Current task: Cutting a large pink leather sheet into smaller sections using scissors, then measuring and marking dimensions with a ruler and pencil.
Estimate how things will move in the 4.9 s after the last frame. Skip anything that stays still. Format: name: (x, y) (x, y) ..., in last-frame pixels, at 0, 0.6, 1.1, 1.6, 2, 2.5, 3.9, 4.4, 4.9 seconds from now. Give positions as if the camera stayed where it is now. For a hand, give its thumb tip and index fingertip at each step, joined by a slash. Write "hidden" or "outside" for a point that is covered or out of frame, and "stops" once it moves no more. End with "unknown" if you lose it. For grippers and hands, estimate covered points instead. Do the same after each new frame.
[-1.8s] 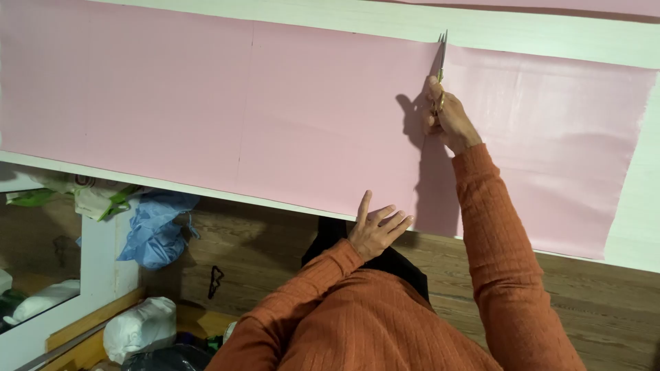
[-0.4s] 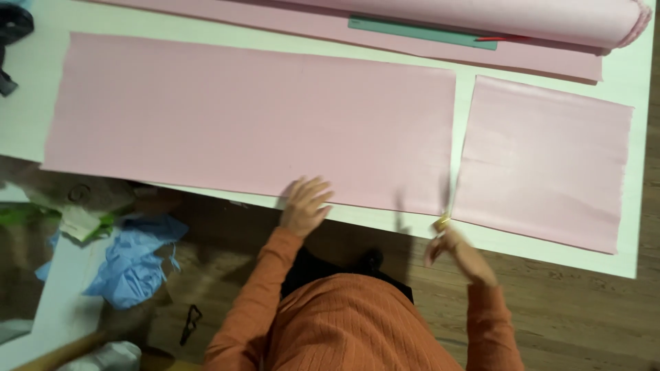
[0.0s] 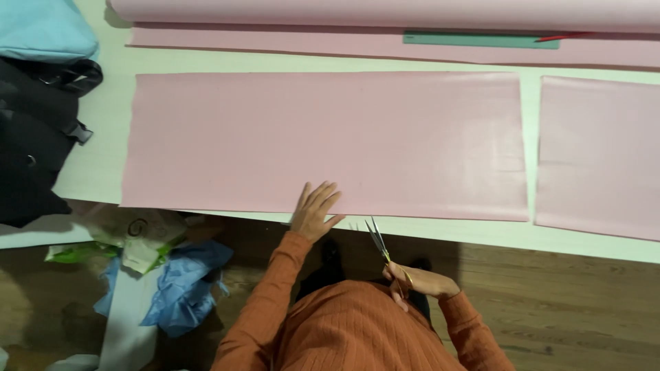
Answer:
gold-handled scissors: (387, 258) (350, 229) (343, 224) (344, 223) (343, 222) (343, 221) (347, 216) stops
left hand: (345, 215)/(338, 192) (336, 201)/(334, 197) (337, 199)/(336, 197) (337, 198)/(338, 197) (339, 199)/(338, 198) (339, 200)/(337, 200) (343, 208)/(342, 203) stops
right hand: (392, 263)/(393, 282) (349, 238)/(346, 255) (338, 233)/(338, 246) (339, 234)/(336, 246) (337, 233)/(335, 245) (336, 232)/(336, 244) (342, 223)/(341, 239) stops

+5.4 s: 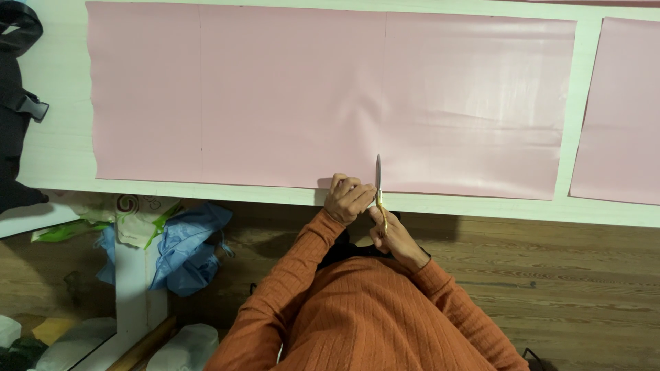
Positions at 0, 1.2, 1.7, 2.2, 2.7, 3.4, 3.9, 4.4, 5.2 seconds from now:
gold-handled scissors: (378, 196) (380, 191) (384, 189) (383, 187) (383, 180) (383, 167) (384, 154) (384, 135) (387, 113)
pink leather sheet: (328, 99) (332, 101) (336, 104) (338, 105) (337, 102) (338, 102) (338, 100) (337, 97) (340, 94)
left hand: (374, 193)/(373, 186) (371, 198)/(369, 192) (376, 205)/(375, 193) (362, 207)/(375, 199) (366, 206)/(370, 203) (364, 208)/(363, 208) (378, 212)/(365, 207) (374, 213)/(368, 202) (382, 212)/(376, 196)
right hand: (375, 208)/(368, 219) (376, 202)/(363, 209) (389, 195)/(374, 217) (383, 197)/(366, 205) (381, 189)/(367, 198) (378, 176)/(366, 183) (379, 160)/(375, 180) (381, 141)/(371, 161) (386, 118)/(373, 140)

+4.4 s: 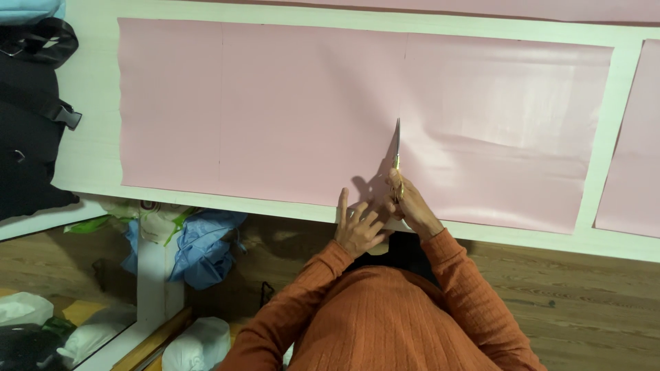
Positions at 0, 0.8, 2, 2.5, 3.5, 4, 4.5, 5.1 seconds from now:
gold-handled scissors: (397, 162) (401, 141) (404, 119) (408, 103) (415, 69) (423, 73) (588, 232) (599, 234)
pink leather sheet: (352, 118) (355, 119) (356, 123) (358, 125) (363, 125) (364, 128) (242, 131) (242, 131)
square pink leather piece: hidden hidden hidden hidden hidden (493, 151) (493, 151) (489, 174)
left hand: (383, 234)/(378, 224) (391, 235)/(386, 218) (394, 240)/(392, 215) (395, 241)/(393, 216) (395, 242)/(392, 217) (393, 241)/(392, 216) (388, 243)/(392, 218) (387, 243)/(390, 222)
right hand: (394, 170)/(383, 186) (399, 148)/(386, 164) (400, 125)/(394, 148) (406, 109)/(398, 119) (410, 71)/(408, 99) (419, 83)/(404, 105) (538, 225)/(583, 242) (559, 230)/(581, 236)

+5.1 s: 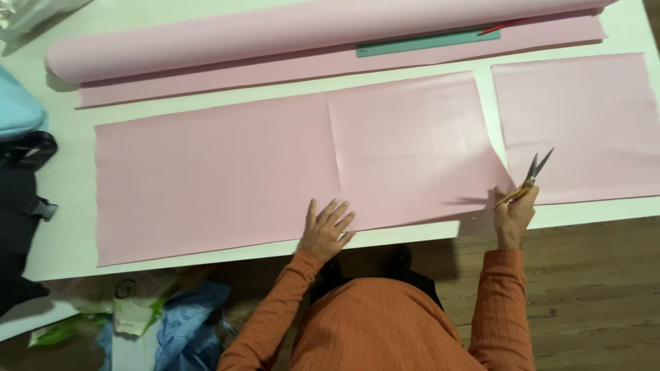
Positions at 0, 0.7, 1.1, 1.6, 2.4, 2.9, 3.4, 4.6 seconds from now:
gold-handled scissors: (527, 183) (657, 190) outside (534, 202) (334, 254) (323, 235) stops
pink leather sheet: (219, 173) (280, 168) (298, 165) (328, 160) (338, 139) stops
square pink leather piece: (418, 153) (556, 128) (568, 138) (403, 158) stops
left hand: (354, 232)/(352, 213) (420, 221)/(416, 200) (435, 226)/(435, 201) (322, 235)/(313, 212) (312, 217)/(311, 214) stops
right hand: (497, 190)/(516, 190) (616, 186)/(656, 183) (652, 189)/outside (542, 208)/(514, 211) (335, 264)/(343, 280) (319, 244)/(323, 260) (322, 245)/(323, 259) (316, 248)/(320, 259)

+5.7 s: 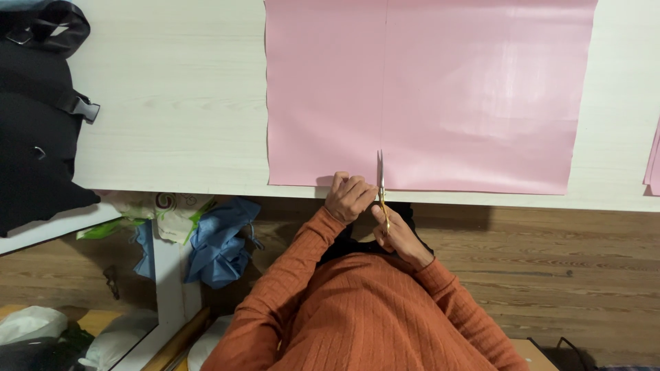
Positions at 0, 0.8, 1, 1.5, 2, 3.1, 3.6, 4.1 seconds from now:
gold-handled scissors: (382, 192) (387, 184) (386, 184) (384, 180) (385, 178) (384, 171) (381, 154) (381, 140)
left hand: (376, 191)/(374, 186) (380, 178)/(381, 172) (378, 180)/(379, 173) (374, 185)/(375, 180) (374, 191)/(373, 188) (366, 197)/(367, 199) stops
right hand: (376, 209)/(374, 220) (385, 196)/(380, 213) (383, 196)/(376, 211) (382, 193)/(367, 199) (380, 190)/(366, 196) (381, 181)/(372, 197) (377, 165)/(366, 177) (377, 150)/(372, 166)

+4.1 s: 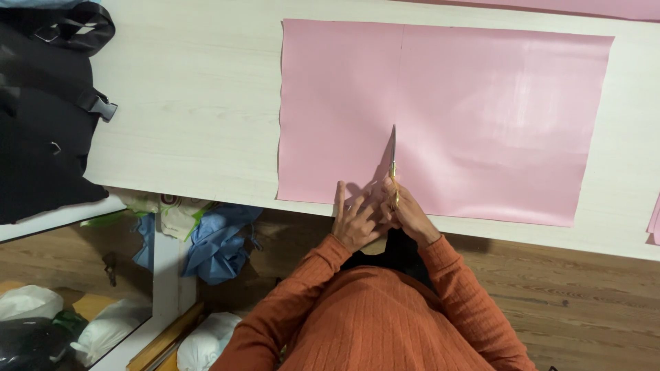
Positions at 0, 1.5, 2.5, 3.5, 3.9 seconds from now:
gold-handled scissors: (393, 168) (404, 117) (408, 66) (614, 205) (621, 196)
pink leather sheet: (438, 120) (445, 119) (443, 117) (349, 131) (349, 131)
square pink leather piece: hidden hidden hidden (500, 133) (519, 133)
left hand: (385, 227)/(373, 220) (394, 235)/(388, 214) (393, 234)/(389, 211) (396, 220)/(411, 199) (427, 222)/(436, 214)
right hand: (388, 178)/(381, 192) (400, 124)/(391, 148) (404, 69)/(401, 98) (565, 199)/(606, 212) (580, 200)/(598, 202)

